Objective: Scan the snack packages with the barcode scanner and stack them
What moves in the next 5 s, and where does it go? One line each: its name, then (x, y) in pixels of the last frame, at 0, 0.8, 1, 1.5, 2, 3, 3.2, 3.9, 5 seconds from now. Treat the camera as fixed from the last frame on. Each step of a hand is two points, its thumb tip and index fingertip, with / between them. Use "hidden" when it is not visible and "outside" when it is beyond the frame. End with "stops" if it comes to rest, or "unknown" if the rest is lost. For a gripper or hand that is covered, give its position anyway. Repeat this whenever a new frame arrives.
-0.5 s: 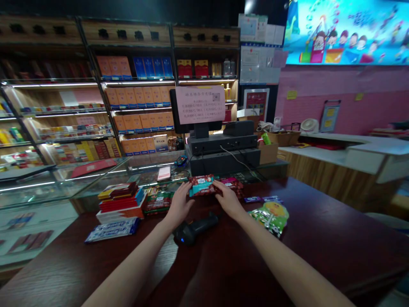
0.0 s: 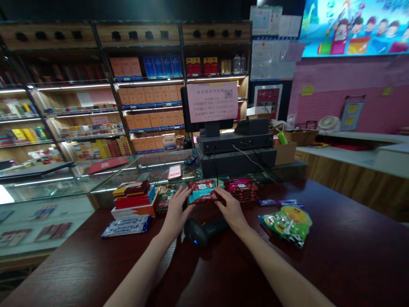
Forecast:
teal and brown snack package: (202, 191) (199, 197) (198, 195) (195, 195) (193, 198) (188, 200) (186, 201) (177, 197) (171, 198)
black barcode scanner: (203, 232) (203, 232) (203, 232) (203, 232) (203, 232) (203, 232) (203, 232) (203, 232) (207, 214)
left hand: (191, 204)/(192, 189) (187, 203)/(187, 195) (188, 206)/(185, 190) (184, 206)/(179, 185) (184, 208)/(183, 187) (180, 210)/(180, 190) (178, 210)/(176, 190) (170, 209)/(167, 188) (164, 210)/(162, 188)
right hand: (217, 201)/(212, 188) (211, 198)/(208, 194) (210, 194)/(208, 192) (206, 193)/(205, 192) (203, 194)/(202, 193) (205, 195)/(203, 191) (205, 197)/(202, 192) (214, 234)/(204, 213) (210, 224)/(204, 211)

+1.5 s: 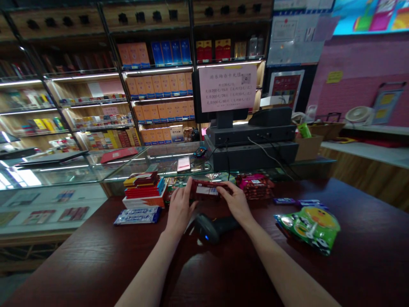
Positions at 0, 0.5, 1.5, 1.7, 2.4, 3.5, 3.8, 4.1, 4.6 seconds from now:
teal and brown snack package: (207, 189) (205, 193) (199, 195) (196, 195) (187, 191) (182, 191) stops
black barcode scanner: (212, 229) (212, 229) (212, 229) (212, 229) (212, 229) (218, 209) (214, 208) stops
left hand: (194, 200)/(190, 179) (194, 202)/(194, 180) (191, 204)/(190, 183) (188, 204)/(187, 184) (180, 202)/(177, 181) (174, 202)/(172, 181) stops
right hand: (218, 188)/(217, 187) (216, 189)/(214, 188) (217, 191)/(214, 185) (217, 192)/(214, 186) (226, 232)/(215, 208) (223, 221)/(215, 206) stops

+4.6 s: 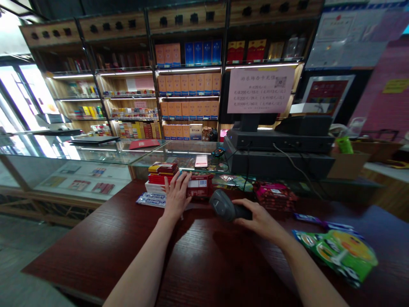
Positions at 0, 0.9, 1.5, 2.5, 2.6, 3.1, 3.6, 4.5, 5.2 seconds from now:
teal and brown snack package: (198, 186) (200, 185) (215, 192) (225, 193) (226, 193) (226, 192) (225, 190) (201, 182) (196, 184)
black barcode scanner: (227, 207) (227, 227) stops
left hand: (189, 194)/(190, 174) (191, 194)/(192, 174) (203, 197)/(206, 178) (213, 203)/(213, 179) (213, 201)/(211, 178) (210, 195)/(208, 184) (210, 198)/(208, 181) (187, 190)/(194, 174) (182, 192)/(193, 177)
right hand: (236, 221)/(230, 205) (241, 243)/(228, 217) (235, 199)/(233, 191) (235, 198)/(236, 198) (237, 197)/(238, 197) (237, 199)/(238, 192) (233, 204)/(235, 186) (209, 193)/(208, 177) (202, 193)/(200, 182)

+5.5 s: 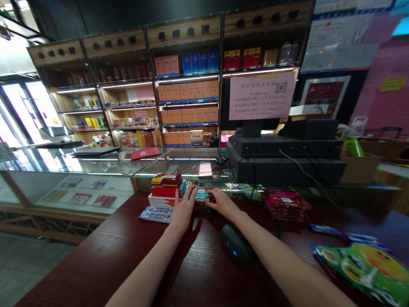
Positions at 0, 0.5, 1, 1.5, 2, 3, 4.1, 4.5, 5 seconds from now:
pink and brown snack package: (286, 200) (286, 200) (286, 200) (286, 200) (286, 200) (286, 199) (280, 199) (255, 194) (231, 196)
left hand: (187, 204)/(198, 188) (188, 204)/(198, 186) (189, 205)/(200, 189) (199, 204)/(210, 191) (235, 199)/(245, 190) (282, 209)/(276, 191) (272, 204)/(272, 194) (245, 199)/(248, 190) (218, 203)/(220, 192)
right hand: (207, 204)/(205, 193) (207, 204)/(205, 191) (209, 204)/(207, 192) (226, 208)/(222, 195) (267, 207)/(262, 194) (300, 208)/(295, 196) (300, 207)/(288, 195) (273, 202)/(265, 193) (245, 200)/(243, 199)

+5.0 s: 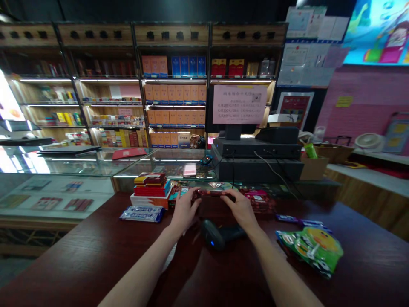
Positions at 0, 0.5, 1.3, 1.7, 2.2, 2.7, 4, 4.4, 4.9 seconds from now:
pink and brown snack package: (212, 193) (209, 196) (211, 202) (207, 201) (194, 194) stops
left hand: (199, 199)/(201, 190) (199, 208)/(192, 185) (200, 213)/(199, 189) (195, 212)/(197, 190) (186, 205)/(184, 184) stops
right hand: (223, 195)/(221, 195) (219, 195)/(219, 196) (219, 195)/(219, 196) (219, 195)/(218, 189) (229, 224)/(223, 206) (229, 244)/(218, 225) (223, 238)/(217, 222) (229, 246)/(218, 224) (232, 250)/(220, 224)

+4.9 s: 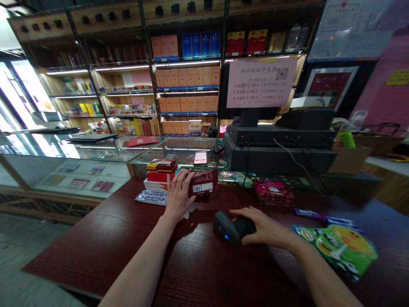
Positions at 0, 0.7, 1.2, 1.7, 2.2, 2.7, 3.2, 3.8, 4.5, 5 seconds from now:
pink and brown snack package: (203, 182) (222, 193) (224, 193) (219, 186) (202, 179) (195, 176) stops
left hand: (194, 193)/(193, 173) (208, 201)/(213, 182) (209, 202)/(214, 179) (205, 193)/(206, 175) (190, 185)/(191, 172) (180, 190)/(188, 173) (182, 190)/(190, 175) (186, 191)/(192, 178) (190, 190)/(197, 178) (218, 189)/(226, 182)
right hand: (242, 239)/(230, 213) (235, 198)/(234, 192) (235, 196)/(236, 197) (232, 188)/(232, 189) (209, 190)/(209, 177) (203, 187)/(199, 177) (202, 187)/(199, 180) (201, 187)/(199, 182) (209, 187)/(206, 178) (245, 193)/(240, 182)

